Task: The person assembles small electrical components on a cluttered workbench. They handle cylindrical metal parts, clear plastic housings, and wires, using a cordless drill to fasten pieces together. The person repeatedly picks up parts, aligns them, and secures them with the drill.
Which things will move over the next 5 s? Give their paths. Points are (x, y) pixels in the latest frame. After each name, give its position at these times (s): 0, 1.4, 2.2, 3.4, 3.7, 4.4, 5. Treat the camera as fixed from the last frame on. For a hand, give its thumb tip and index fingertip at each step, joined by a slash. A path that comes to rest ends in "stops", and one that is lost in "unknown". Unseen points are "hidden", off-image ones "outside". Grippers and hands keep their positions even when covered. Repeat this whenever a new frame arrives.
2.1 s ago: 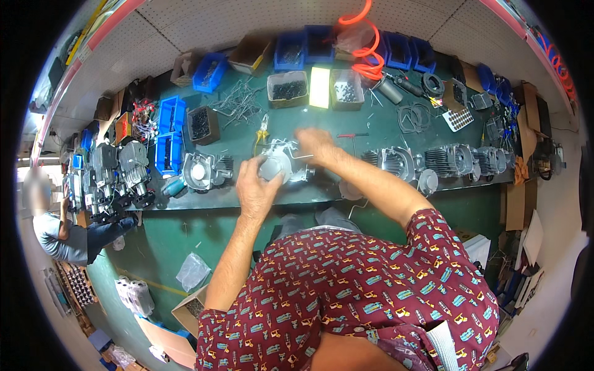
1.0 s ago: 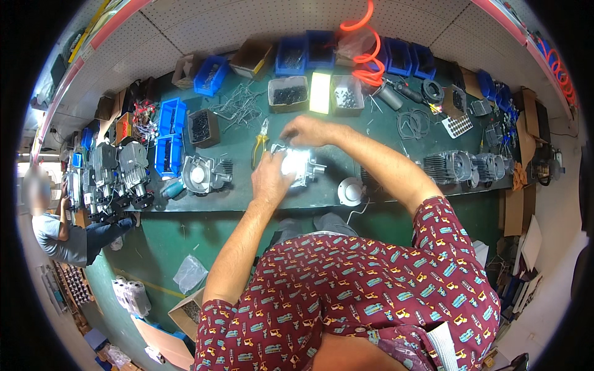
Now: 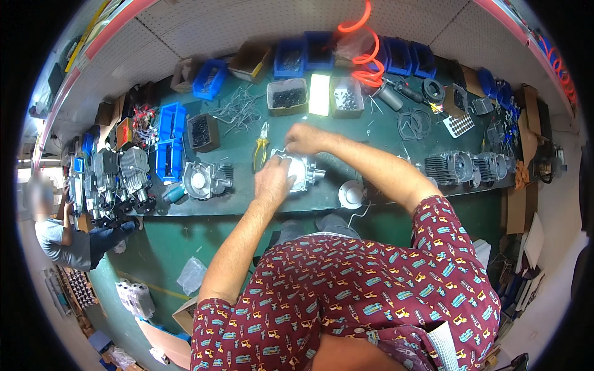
round metal cover with wire clip: (352, 194) (344, 198) (346, 210) (399, 186) (398, 183) (429, 167) (458, 170)
left hand: (293, 179)/(288, 163) (338, 207)/(339, 187) (340, 222)/(347, 201) (403, 199)/(403, 174) (401, 201)/(401, 175) (426, 182)/(437, 154) (356, 129)/(356, 126)
right hand: (287, 151)/(286, 147) (355, 197)/(350, 201) (360, 207)/(359, 195) (415, 177)/(400, 162) (411, 176)/(397, 161) (443, 157)/(431, 148) (476, 167)/(473, 161)

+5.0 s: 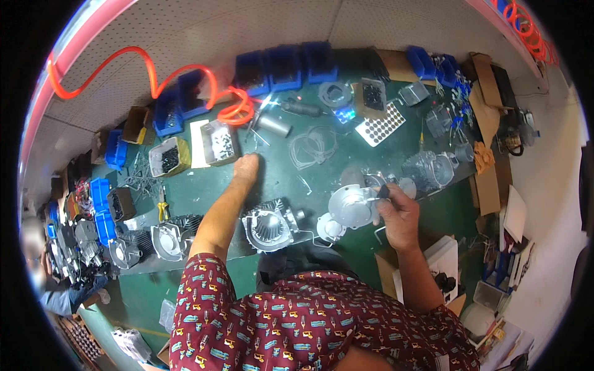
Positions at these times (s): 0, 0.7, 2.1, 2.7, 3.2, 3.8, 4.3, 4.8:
round metal cover with wire clip: (352, 206) (316, 227) (310, 244) (307, 240) (306, 239) (275, 232) (236, 241) (263, 232)
left hand: (252, 165)/(253, 161) (294, 218)/(300, 207) (288, 235)/(287, 231) (285, 238)/(284, 231) (260, 215)/(259, 209) (275, 253)/(260, 225) (241, 250)/(218, 232) (270, 239)/(247, 232)
right hand: (375, 202)/(371, 191) (337, 223)/(330, 202) (318, 237)/(311, 220) (316, 237)/(306, 220) (319, 229)/(314, 215) (282, 212)/(283, 204) (232, 222)/(220, 206) (254, 218)/(240, 216)

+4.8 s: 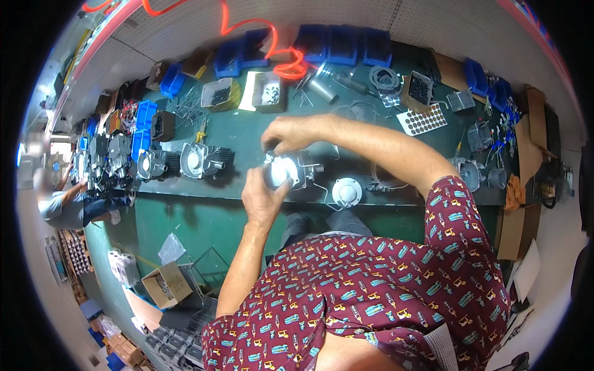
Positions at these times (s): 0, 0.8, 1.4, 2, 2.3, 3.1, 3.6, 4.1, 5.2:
left hand: (286, 182)/(268, 168) (295, 179)/(281, 161) (295, 179)/(283, 159) (296, 179)/(285, 159) (296, 180)/(285, 161) (295, 184)/(285, 167) (292, 182)/(282, 163) (343, 201)/(356, 191) (341, 198)/(341, 183)
right hand: (278, 156)/(267, 151) (290, 150)/(281, 146) (290, 151)/(281, 146) (293, 150)/(282, 146) (292, 153)/(283, 147) (292, 157)/(295, 151) (290, 153)/(291, 145) (353, 206)/(356, 211) (359, 188)/(351, 196)

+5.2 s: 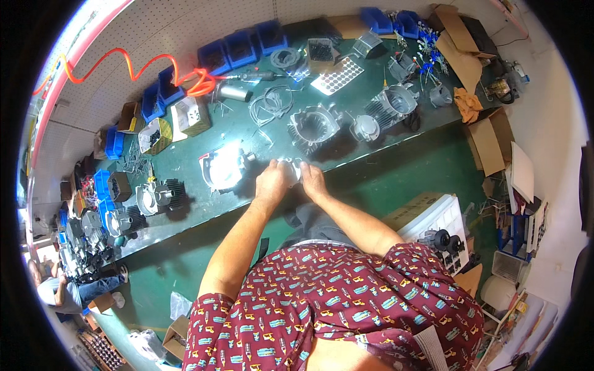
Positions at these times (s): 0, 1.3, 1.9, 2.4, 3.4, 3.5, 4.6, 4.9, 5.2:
round metal cover with wire clip: (291, 173) (304, 164) (289, 168) (287, 171) (270, 162) (271, 162) (298, 139) (309, 129) (311, 128)
left hand: (290, 178)/(283, 165) (311, 173)/(298, 152) (301, 176)/(277, 162) (295, 180)/(271, 170) (281, 167)/(256, 163) (282, 168)/(256, 164) (302, 146)/(280, 137) (313, 136)/(292, 128) (318, 134)/(298, 128)
right hand: (303, 162)/(301, 174) (306, 146)/(296, 138) (305, 112)/(297, 100) (315, 121)/(306, 113) (316, 139)/(309, 140) (316, 139)/(308, 139) (307, 90)/(303, 89) (304, 94)/(296, 94) (303, 105)/(288, 106)

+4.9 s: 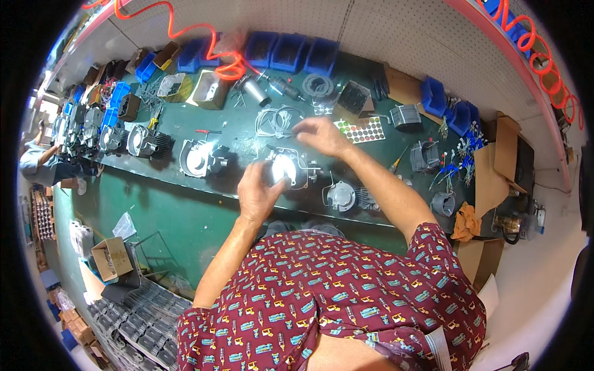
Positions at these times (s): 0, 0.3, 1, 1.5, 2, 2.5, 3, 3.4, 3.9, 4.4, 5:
round metal cover with wire clip: (341, 196) (341, 196) (341, 196) (341, 196) (341, 196) (341, 196) (341, 196) (336, 201) (337, 206) (343, 226) (339, 230)
left hand: (282, 179)/(268, 162) (292, 178)/(278, 163) (296, 177)/(283, 162) (294, 178)/(284, 163) (291, 179)/(281, 163) (285, 181)/(276, 163) (323, 217)/(318, 215) (324, 207)/(318, 203) (336, 211)/(321, 197) (334, 232)/(336, 201) (326, 232)/(336, 198)
right hand: (299, 137)/(294, 132) (294, 145)/(281, 138) (289, 150)/(279, 144) (290, 151)/(281, 147) (285, 152)/(283, 150) (306, 141)/(303, 136) (346, 209)/(342, 212) (329, 211)/(328, 208) (320, 219)/(321, 219) (349, 231)/(352, 204) (338, 212)/(337, 200)

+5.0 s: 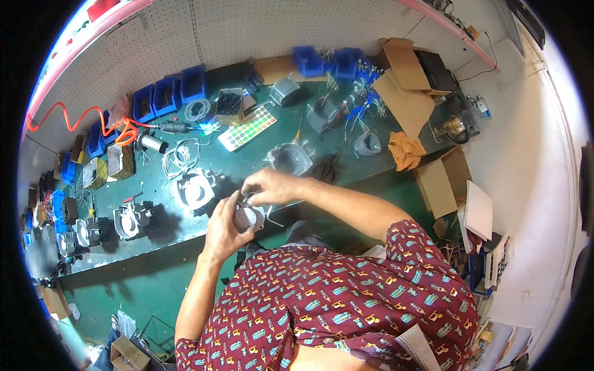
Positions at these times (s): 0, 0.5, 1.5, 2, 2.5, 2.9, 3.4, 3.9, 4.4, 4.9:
round metal cover with wire clip: (248, 216) (287, 162) (272, 166) (299, 149) (301, 149) (301, 151) (297, 154) stops
finned metal motor housing: (291, 160) (291, 160) (286, 164) (307, 150) stops
left hand: (250, 227)/(239, 192) (269, 192)/(270, 158) (258, 190)/(239, 175) (288, 171)/(274, 156) (295, 167)/(281, 154) (294, 170)/(280, 158) stops
right hand: (250, 203)/(246, 195) (266, 159)/(254, 155) (305, 179)/(287, 145) (288, 135)/(277, 126) (277, 142)/(264, 142) (278, 145)/(265, 147) (279, 149)/(268, 150) (280, 150)/(270, 151) (290, 155)/(288, 153) (292, 152)/(288, 153)

